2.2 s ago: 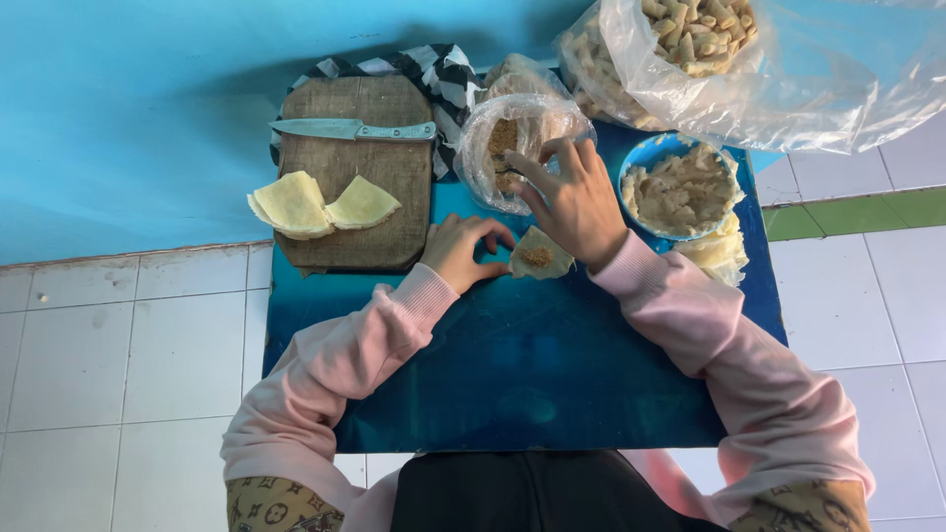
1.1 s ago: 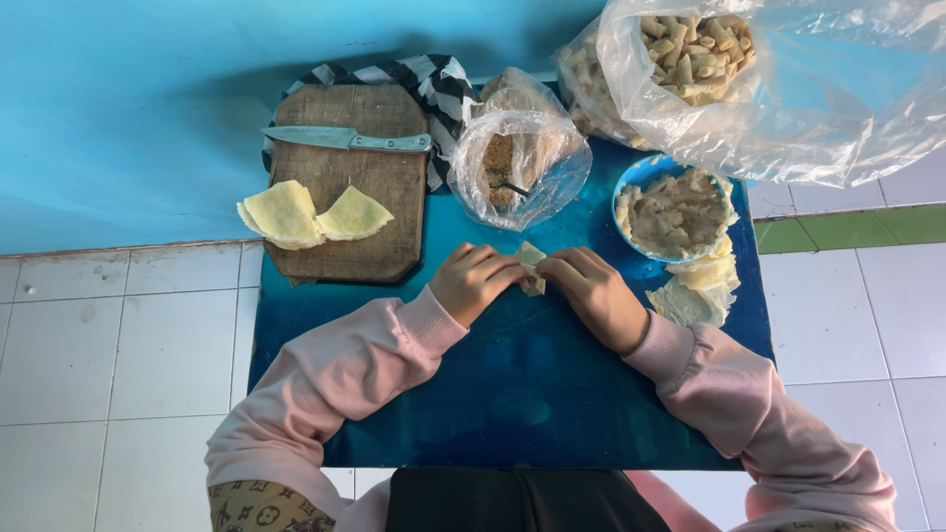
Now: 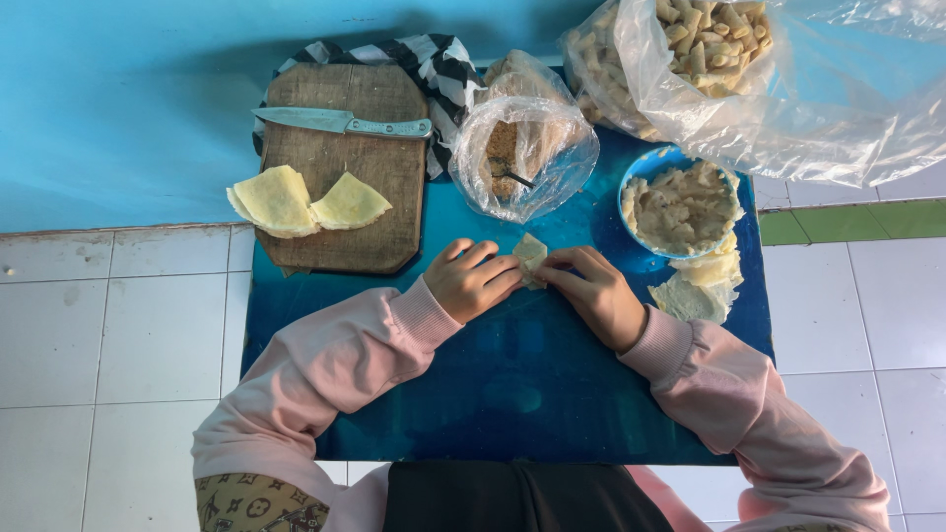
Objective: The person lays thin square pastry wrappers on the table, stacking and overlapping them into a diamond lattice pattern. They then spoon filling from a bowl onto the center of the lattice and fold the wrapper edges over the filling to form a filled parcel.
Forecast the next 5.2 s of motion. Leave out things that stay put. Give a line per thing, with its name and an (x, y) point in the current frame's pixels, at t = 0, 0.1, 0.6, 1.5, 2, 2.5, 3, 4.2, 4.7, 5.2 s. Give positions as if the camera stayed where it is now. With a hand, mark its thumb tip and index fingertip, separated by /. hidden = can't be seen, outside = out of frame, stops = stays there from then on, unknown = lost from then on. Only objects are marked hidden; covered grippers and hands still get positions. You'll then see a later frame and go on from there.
left hand: (515, 282)/(518, 270) (513, 280)/(523, 265) (511, 288)/(526, 268) (532, 275)/(526, 272) (527, 285)/(523, 278) (525, 281)/(523, 277) (525, 275)/(507, 269) (536, 264)/(516, 260) stops
right hand: (554, 287)/(539, 269) (554, 288)/(539, 271) (570, 289)/(546, 271) (556, 276)/(557, 266) (559, 286)/(556, 273) (555, 283)/(551, 271) (547, 269)/(548, 256) (549, 258)/(549, 250) (549, 260)/(544, 251) (552, 256)/(549, 245)

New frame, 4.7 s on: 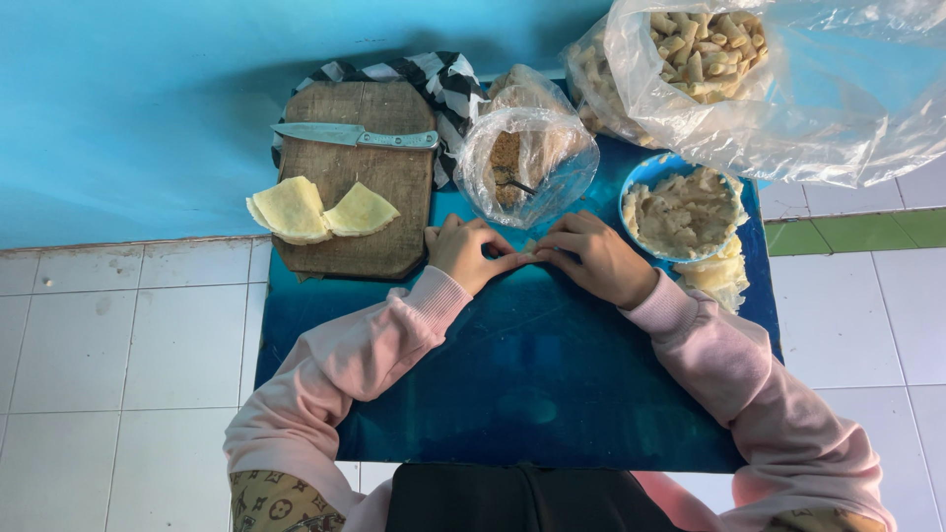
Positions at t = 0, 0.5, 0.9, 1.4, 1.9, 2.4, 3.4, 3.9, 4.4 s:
pastry wrapper with filling: (531, 251) (532, 250) (531, 248) (530, 239) (532, 234) (538, 227) (778, 57) hidden hidden
left hand: (529, 265)/(506, 262) (530, 266)/(521, 255) (531, 256)/(522, 250) (531, 248)/(522, 242) (531, 242)/(526, 233) (550, 274)/(546, 269) (561, 358)/(552, 349) (523, 414)/(488, 395) (507, 425)/(471, 406)
right hand: (543, 260)/(538, 251) (546, 256)/(543, 246) (544, 259)/(539, 244) (548, 251)/(538, 237) (550, 247)/(539, 230) (547, 240)/(538, 225) (779, 67)/(801, 30) (469, 275)/(434, 243) (278, 248)/(225, 229)

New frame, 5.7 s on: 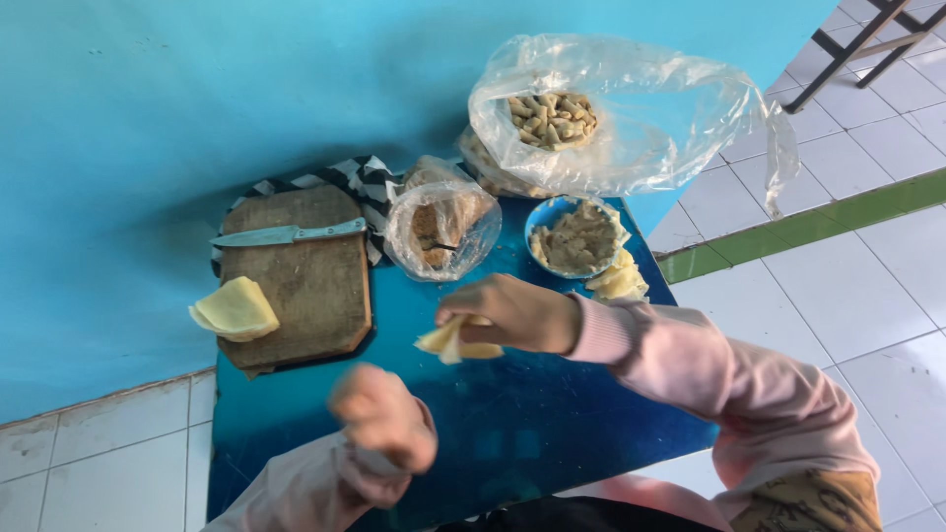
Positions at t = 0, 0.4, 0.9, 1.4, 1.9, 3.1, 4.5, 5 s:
small stack of pastry wrappers: (457, 341) (498, 393) (483, 364) (460, 347) (464, 350) (501, 392) (496, 379) (464, 349)
thin pastry wrapper: hidden hidden hidden hidden hidden (438, 299) (419, 284) (416, 272)
left hand: (411, 460)/(385, 436) (452, 339)/(511, 350) (450, 347)/(474, 335) (431, 330)/(456, 313) (463, 368)/(459, 313) (461, 401)/(494, 350) (451, 363)/(476, 330) (413, 311)/(448, 304)
right hand: (460, 343)/(439, 323) (506, 399)/(484, 373) (480, 363)/(465, 356) (474, 362)/(463, 347) (477, 353)/(467, 343) (477, 324)/(452, 309) (453, 324)/(434, 299) (454, 342)/(444, 324)

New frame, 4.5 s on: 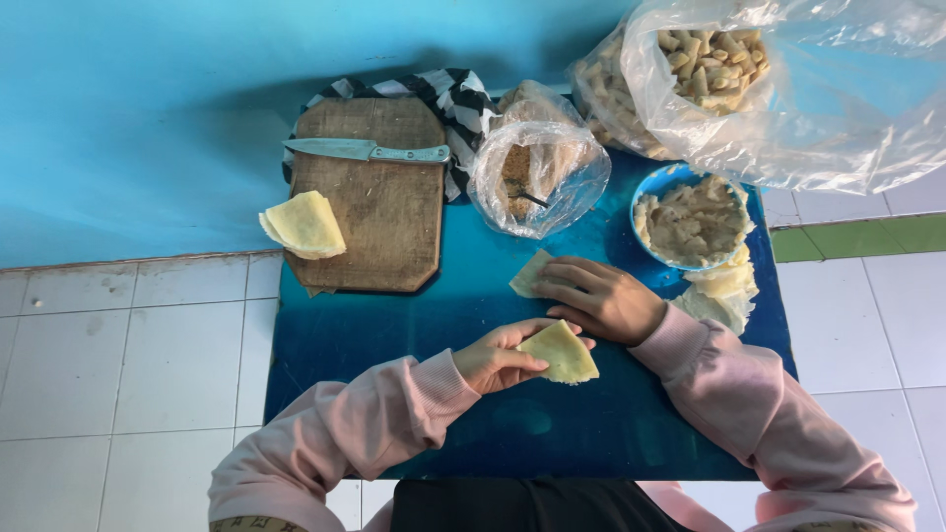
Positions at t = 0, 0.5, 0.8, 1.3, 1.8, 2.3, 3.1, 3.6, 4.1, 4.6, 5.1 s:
small stack of pastry wrappers: (560, 355) (532, 310) (531, 306) (536, 315) (558, 371) (557, 371) (540, 320) (518, 323) (524, 325) (523, 327) (542, 342)
thin pastry wrapper: hidden hidden hidden (531, 304) (535, 250) (532, 275) stops
thin pastry wrapper: hidden hidden hidden hidden hidden hidden hidden hidden hidden (524, 319) (558, 298)
left hand: (544, 365)/(576, 329) (504, 287)/(544, 286) (519, 308)/(549, 284) (533, 320)/(550, 294) (550, 373)/(580, 348) (547, 371)/(577, 351) (517, 308)/(549, 293) (500, 299)/(541, 300) (529, 348)/(548, 306) (536, 345)/(548, 310) (538, 361)/(556, 326)
right hand: (552, 318)/(538, 285) (555, 346)/(549, 323) (558, 329)/(550, 314) (553, 329)/(546, 307) (548, 269)/(547, 258) (546, 310)/(532, 291) (577, 294)/(559, 277) (538, 354)/(528, 337) (542, 344)/(540, 333) (542, 338)/(538, 324) (567, 285)/(560, 285)

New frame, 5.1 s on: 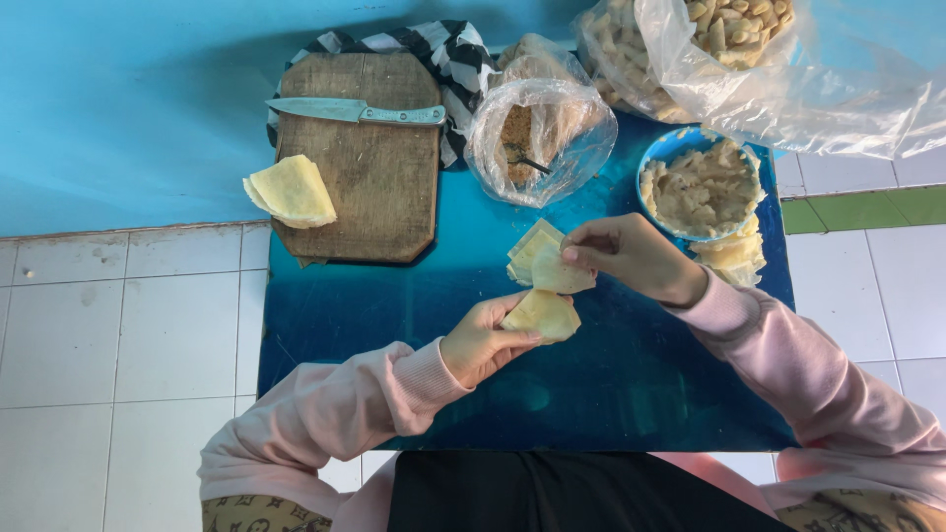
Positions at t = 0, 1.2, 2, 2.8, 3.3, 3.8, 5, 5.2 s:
small stack of pastry wrappers: (542, 316) (562, 378) (532, 314) (536, 327) (554, 366) (561, 385) (563, 384) (567, 359)
thin pastry wrapper: (560, 269) (540, 265) stops
thin pastry wrapper: hidden hidden hidden (532, 313) (576, 299) (542, 280) stops
left hand: (538, 336)/(557, 299) (552, 400)/(590, 359) (504, 290)/(550, 289) (532, 354)/(551, 300) (543, 397)/(575, 341) (542, 412)/(585, 367) (548, 412)/(593, 367) (544, 394)/(593, 337)
right hand: (571, 255)/(563, 256) (544, 308)/(529, 286) (568, 337)/(569, 312) (559, 338)/(554, 324) (573, 289)/(558, 272) (549, 310)/(528, 293) (558, 326)/(531, 303) (563, 322)/(541, 300)

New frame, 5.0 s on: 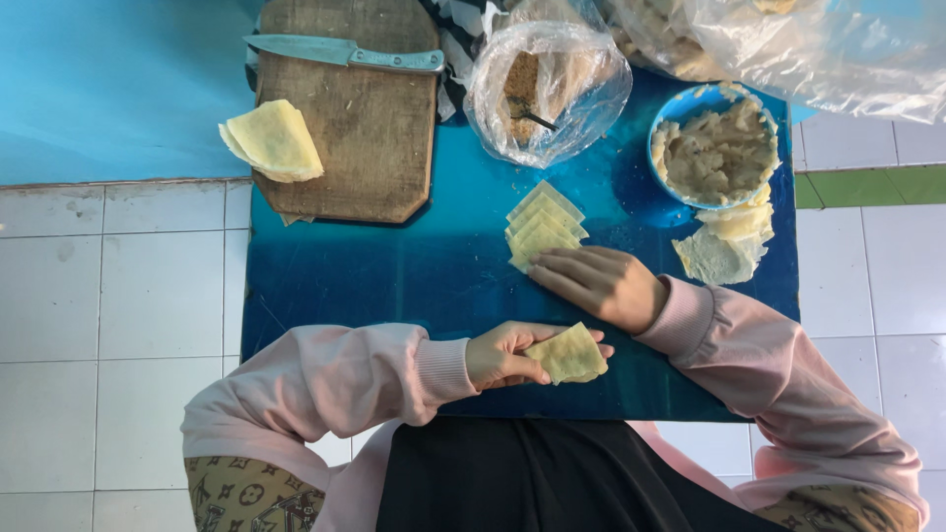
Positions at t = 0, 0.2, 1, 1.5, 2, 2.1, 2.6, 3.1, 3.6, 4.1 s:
small stack of pastry wrappers: (566, 355) (572, 329) (550, 289) (559, 304) (558, 294) (550, 284) (553, 305) (560, 327) (556, 335) (557, 364)
thin pastry wrapper: hidden hidden (547, 283) (550, 284) (558, 275) (570, 275) (587, 240) (587, 241) (538, 250) (533, 268)
left hand: (550, 384)/(599, 337) (548, 365)/(602, 306) (528, 299)/(575, 263) (548, 299)/(567, 286) (541, 283)/(558, 262) (538, 275)/(554, 261) (546, 282)/(571, 285) (556, 305)/(582, 308) (553, 317)/(581, 319) (556, 347)/(585, 350)
right hand: (564, 293)/(536, 268) (569, 290)/(547, 265) (572, 323)/(568, 304) (578, 284)/(569, 267) (598, 284)/(592, 266) (601, 279)/(595, 260) (612, 241)/(603, 223) (622, 223)/(596, 224) (559, 269)/(553, 254) (560, 297)/(541, 271)

